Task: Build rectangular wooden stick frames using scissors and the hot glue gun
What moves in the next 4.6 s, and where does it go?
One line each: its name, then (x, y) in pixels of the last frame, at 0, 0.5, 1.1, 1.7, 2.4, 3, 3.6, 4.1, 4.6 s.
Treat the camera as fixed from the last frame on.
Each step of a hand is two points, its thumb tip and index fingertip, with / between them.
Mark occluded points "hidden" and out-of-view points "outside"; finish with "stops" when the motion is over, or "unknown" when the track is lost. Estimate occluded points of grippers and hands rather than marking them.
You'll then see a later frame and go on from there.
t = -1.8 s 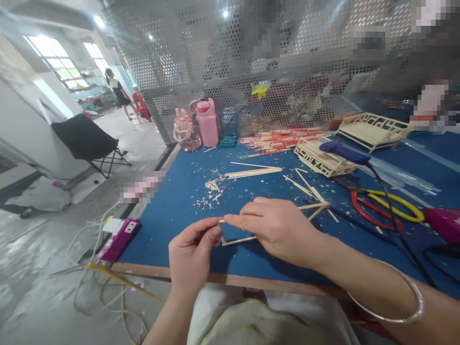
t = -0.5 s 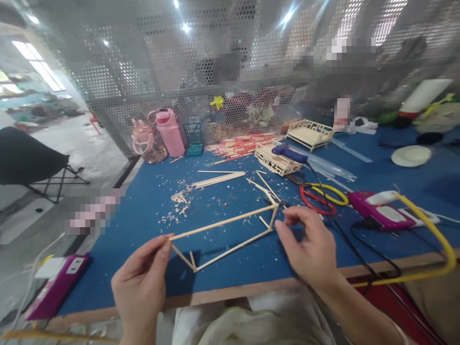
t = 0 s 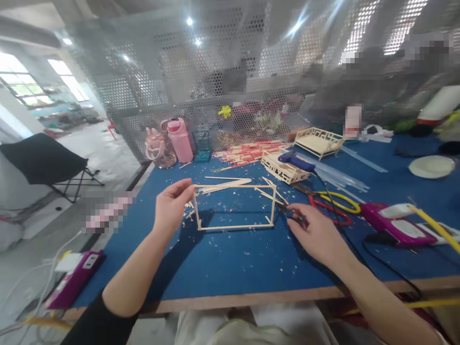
rectangular wooden stick frame: (235, 207) (228, 209) (227, 209) (234, 218) (242, 218) (245, 218) (238, 219) stops
left hand: (198, 188)/(190, 182) (192, 191)/(188, 188) (191, 188)/(187, 188) (204, 251)/(202, 249) (211, 255)/(221, 255) (219, 262)/(206, 269) (201, 265)/(207, 265) (233, 280)/(222, 293) (217, 269)/(225, 275)
right hand: (287, 219)/(282, 212) (250, 200)/(257, 208) (257, 205)/(259, 196) (242, 185)/(236, 187) (245, 272)/(235, 280) (237, 270)/(237, 274) (246, 268)/(238, 273) (233, 291)/(236, 300) (225, 310)/(212, 263)

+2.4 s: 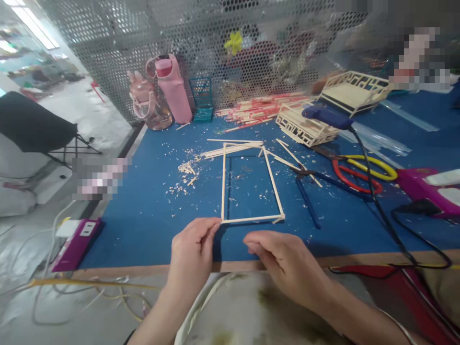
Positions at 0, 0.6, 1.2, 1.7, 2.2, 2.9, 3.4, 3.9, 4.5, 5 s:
scissors with red and yellow handles: (347, 165) (347, 165) (347, 165) (347, 165) (347, 165) (347, 165) (347, 165) (344, 159) (393, 171) (340, 290)
left hand: (213, 225)/(225, 224) (223, 231)/(209, 238) (203, 235)/(209, 233) (241, 252)/(228, 266) (223, 243)/(232, 249) (177, 225)/(179, 219) (172, 221)/(174, 222) (193, 226)/(193, 217) (218, 235)/(214, 232) (225, 235)/(229, 236)
right hand: (254, 243)/(241, 250) (244, 240)/(244, 244) (254, 239)/(245, 244) (246, 273)/(246, 275) (234, 290)/(215, 234) (265, 298)/(265, 309) (340, 177)/(362, 205) (350, 175)/(341, 150) (372, 177)/(372, 181) (354, 318)/(308, 267)

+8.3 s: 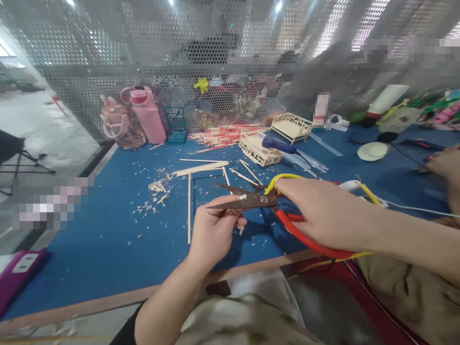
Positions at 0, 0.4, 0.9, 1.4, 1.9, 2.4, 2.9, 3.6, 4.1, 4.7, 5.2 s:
rectangular wooden stick frame: (211, 195) (210, 193) (209, 194) (209, 193) (214, 197) (216, 200) (217, 200) (219, 199) (219, 199) (218, 201) (217, 204)
scissors with red and yellow handles: (277, 203) (278, 206) (279, 207) (286, 188) (291, 195) stops
left hand: (246, 203)/(247, 208) (243, 208)/(249, 218) (239, 209)/(249, 216) (231, 197)/(230, 192) (206, 233)/(208, 225) (202, 240)/(207, 231) (201, 240)/(206, 231) (231, 229)/(240, 227) (234, 225)/(240, 227) (211, 254)/(197, 226) (205, 246)/(208, 243)
right hand: (279, 211)/(286, 210) (281, 212)/(278, 206) (293, 208)/(288, 207) (281, 199)/(288, 201) (287, 200)/(310, 207) (251, 230)/(238, 216) (251, 222)/(245, 221) (250, 221)/(246, 221) (251, 222)/(246, 221) (252, 223)/(246, 228) (250, 225)/(245, 229)

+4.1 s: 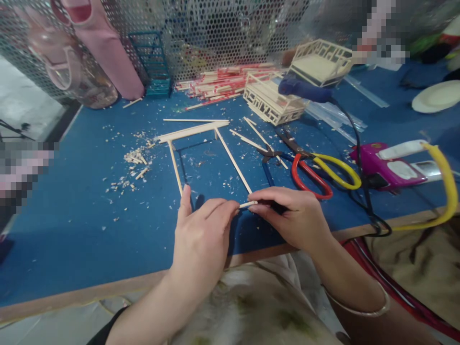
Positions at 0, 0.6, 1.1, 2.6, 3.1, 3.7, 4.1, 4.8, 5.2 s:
rectangular wooden stick frame: (208, 173) (204, 178) (202, 182) (202, 176) (200, 177) (204, 175) (208, 168) (210, 165) (210, 165)
dark blue hot glue gun: (305, 91) (305, 91) (305, 91) (305, 91) (305, 91) (305, 91) (305, 91) (305, 91) (288, 85)
left hand: (229, 210)/(238, 210) (200, 244)/(180, 212) (192, 235)/(196, 231) (189, 228)/(191, 227) (188, 228)/(191, 221) (187, 230)/(191, 210) (192, 232)/(188, 198) (167, 211)/(174, 192) (173, 224)/(182, 206)
right hand: (252, 202)/(247, 202) (254, 204)/(246, 211) (252, 207)/(245, 212) (256, 202)/(241, 202) (257, 207)/(245, 198) (264, 197)/(252, 185) (271, 190)/(256, 176) (314, 119)/(296, 99) (285, 99)/(290, 80)

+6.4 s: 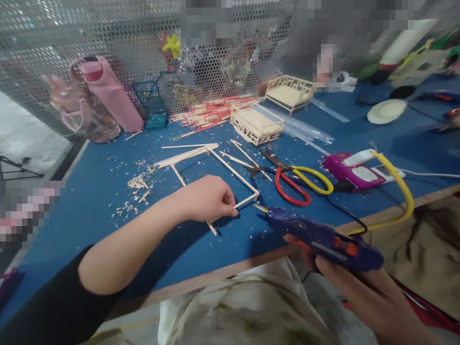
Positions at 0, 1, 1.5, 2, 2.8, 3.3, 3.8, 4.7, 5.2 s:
dark blue hot glue gun: (323, 241) (293, 289) (293, 287) (300, 281) (312, 266) (316, 218) (313, 217) (370, 152) (263, 112)
left hand: (238, 213)/(231, 216) (252, 221)/(247, 221) (252, 220)/(247, 220) (249, 220)/(245, 219) (249, 220)/(243, 217) (195, 210)/(191, 201) unknown
right hand: (315, 256)/(300, 234) (289, 294)/(273, 256) (290, 295)/(271, 258) (296, 293)/(280, 254) (300, 274)/(290, 242) (310, 228)/(303, 211) (306, 227)/(299, 210) (351, 160)/(359, 131) (262, 118)/(262, 111)

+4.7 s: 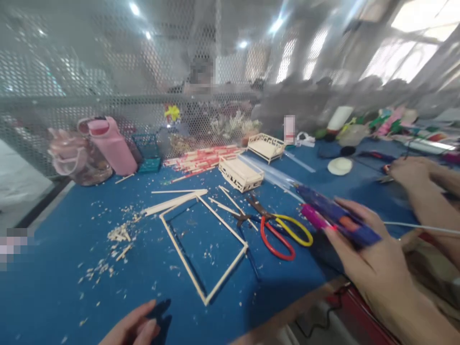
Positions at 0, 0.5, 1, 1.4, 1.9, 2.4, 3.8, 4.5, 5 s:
dark blue hot glue gun: (338, 216) (249, 166) (258, 174) stops
right hand: (325, 222)/(325, 198) (249, 172)/(249, 164) (226, 297)/(217, 294) (227, 293)/(218, 295) (221, 286)/(219, 294) (225, 288)/(216, 297) (256, 246)/(248, 248) (257, 248)/(249, 246) (260, 245)/(262, 249)

